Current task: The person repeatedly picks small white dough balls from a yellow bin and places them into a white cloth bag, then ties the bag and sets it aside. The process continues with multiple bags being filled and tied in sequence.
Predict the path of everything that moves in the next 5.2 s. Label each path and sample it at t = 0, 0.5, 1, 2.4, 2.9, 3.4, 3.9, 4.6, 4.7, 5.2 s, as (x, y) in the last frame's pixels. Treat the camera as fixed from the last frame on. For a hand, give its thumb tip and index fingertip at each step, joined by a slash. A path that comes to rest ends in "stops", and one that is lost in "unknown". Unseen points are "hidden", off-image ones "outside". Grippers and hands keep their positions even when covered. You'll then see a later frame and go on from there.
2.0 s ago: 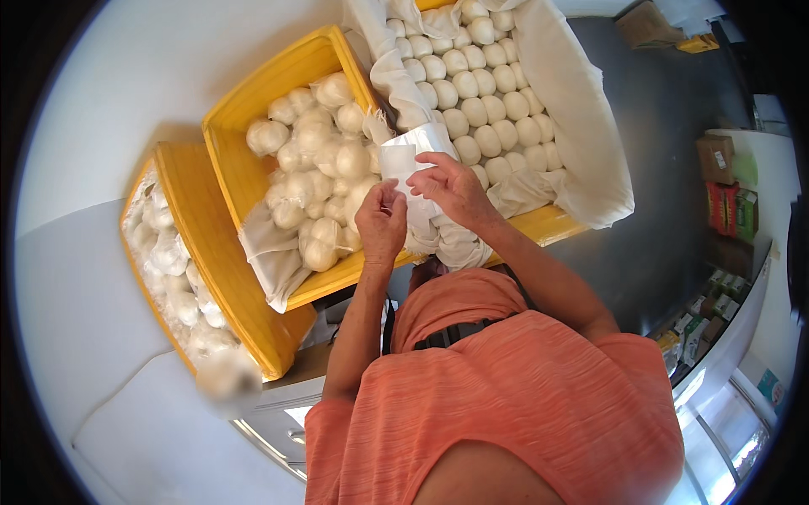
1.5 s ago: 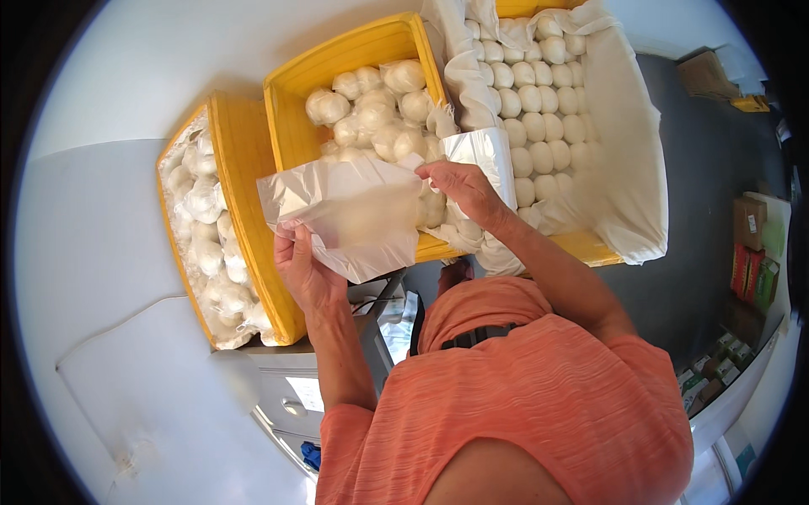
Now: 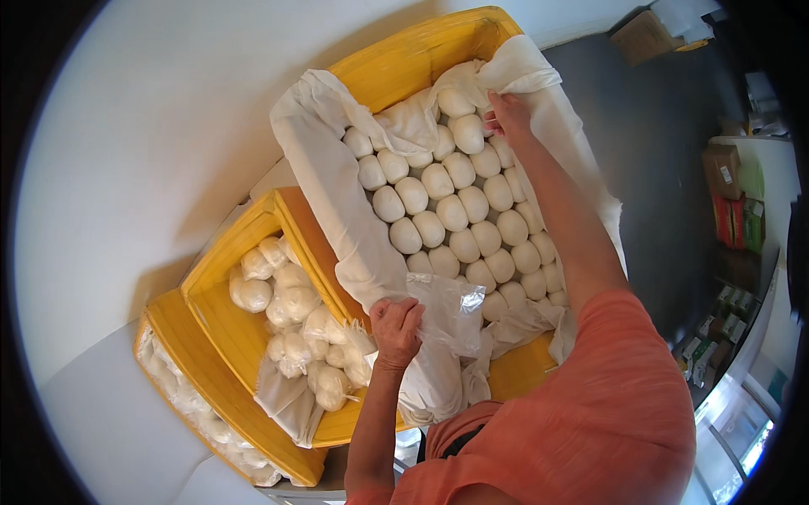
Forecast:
clear plastic bag: (445, 312) (448, 320) (447, 320) (434, 292) (377, 341) (375, 393) (348, 425) (401, 459) (400, 456) (398, 430)
pair of white dough buns: (469, 131) (469, 131) (474, 126) (505, 411) (414, 406) (377, 411) (349, 437) (404, 470) (403, 467) (401, 440)
left hand: (415, 316)/(421, 306) (415, 320)/(422, 311) (412, 321)/(419, 312) (399, 312)/(394, 293) (354, 389)/(354, 384) (391, 455)/(389, 453) (296, 458)/(288, 446) (374, 478)/(334, 459) (377, 477)/(337, 458) (361, 464)/(343, 439)
right hand: (487, 100)/(489, 112) (476, 93)/(479, 75) (462, 151)/(478, 117) (545, 423)/(502, 389) (441, 429)/(410, 400) (393, 431)/(381, 394) (420, 430)/(419, 432) (373, 487)/(365, 459) (384, 482)/(377, 452) (422, 458)/(414, 435)

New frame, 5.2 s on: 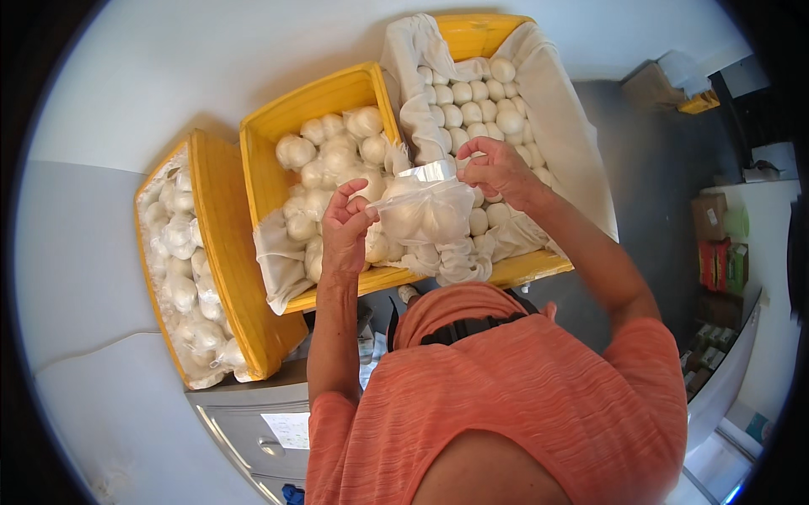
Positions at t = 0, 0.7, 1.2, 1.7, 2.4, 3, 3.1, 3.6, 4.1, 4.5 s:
clear plastic bag: (422, 210) (395, 249) (380, 228) hidden hidden hidden hidden hidden hidden hidden
pair of white dough buns: (423, 217) (396, 256) (379, 232) hidden hidden hidden hidden hidden hidden hidden
clear plastic bag: hidden hidden (426, 207) (430, 200) (428, 192) (391, 216) (366, 221) (282, 266) (374, 211) (457, 169)
left hand: (382, 214)/(376, 185) (362, 239)/(350, 217) (378, 238)/(365, 214) (432, 215)/(426, 209) (426, 202)/(425, 205) (358, 209)/(357, 210) (332, 210)/(331, 210) (235, 277)/(235, 270) (381, 227)/(376, 229) (457, 159)/(449, 145)
right hand: (456, 187)/(451, 169) (407, 220)/(400, 202) (456, 206)/(460, 205) (446, 205)/(447, 204) (437, 211)/(453, 216) (434, 205)/(433, 190) (413, 221)/(404, 207) (332, 254)/(327, 256) (407, 216)/(413, 215) (471, 166)/(485, 168)

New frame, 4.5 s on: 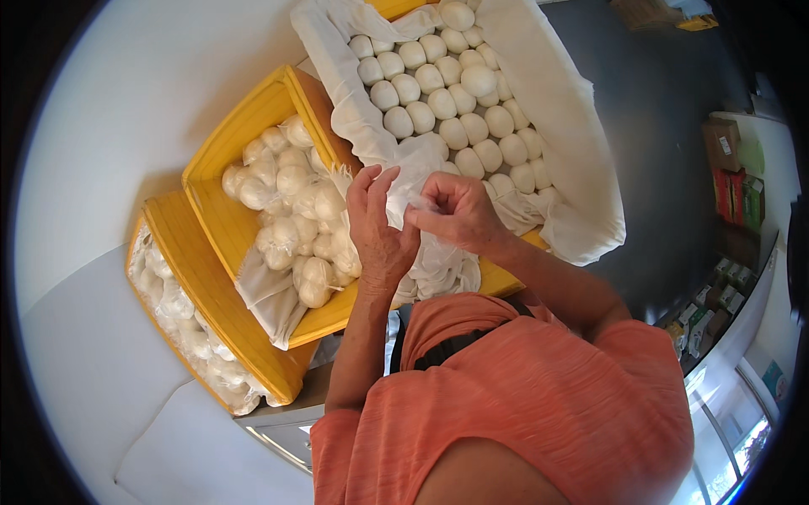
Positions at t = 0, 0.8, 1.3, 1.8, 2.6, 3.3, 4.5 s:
clear plastic bag: (415, 181) (440, 200) (438, 200) (414, 156) (337, 145) (296, 163) (349, 264)
pair of white dough buns: hidden (479, 107) (459, 46) (537, 96) (378, 181) (352, 197) (347, 264)
left hand: (402, 197)/(387, 182) (399, 166)/(405, 149) (399, 166)/(406, 150) (377, 132)/(370, 119) (283, 235)/(272, 220) (277, 294)/(273, 288) (272, 347)/(269, 337)
right hand: (419, 210)/(438, 208) (474, 96)/(489, 87) (445, 38)/(452, 18) (586, 81)/(547, 60) (376, 266)/(366, 218) (350, 286)/(332, 238) (395, 292)/(396, 284)

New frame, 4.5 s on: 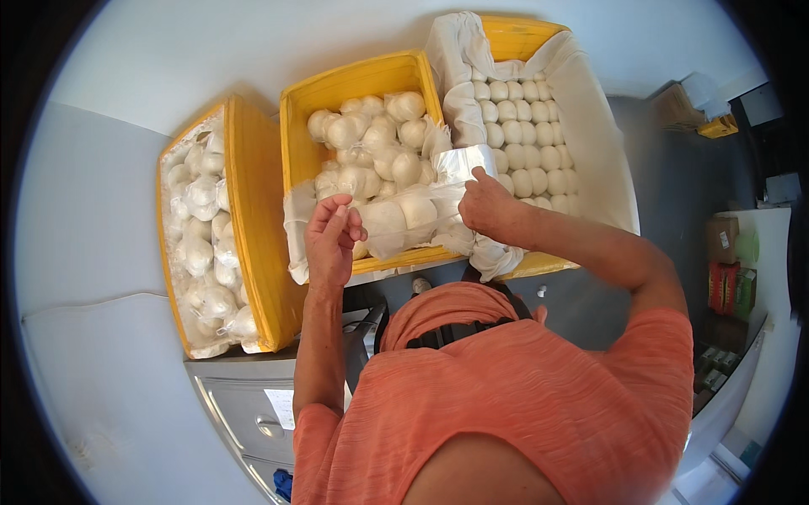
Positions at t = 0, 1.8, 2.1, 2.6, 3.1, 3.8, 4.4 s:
clear plastic bag: hidden hidden (464, 191) (464, 191) (432, 190) (339, 239) (463, 221)
left hand: (344, 208)/(348, 197) (380, 217)/(370, 199) (427, 254)/(422, 223) (450, 242)/(448, 228) (420, 186)/(419, 181) (295, 237)/(285, 229) (412, 225)/(404, 209)
right hand: (471, 216)/(475, 208) (443, 172)/(429, 147) (534, 292)/(514, 284) (500, 185)/(507, 179) (472, 178)/(474, 162) (380, 234)/(377, 234) (502, 194)/(508, 201)

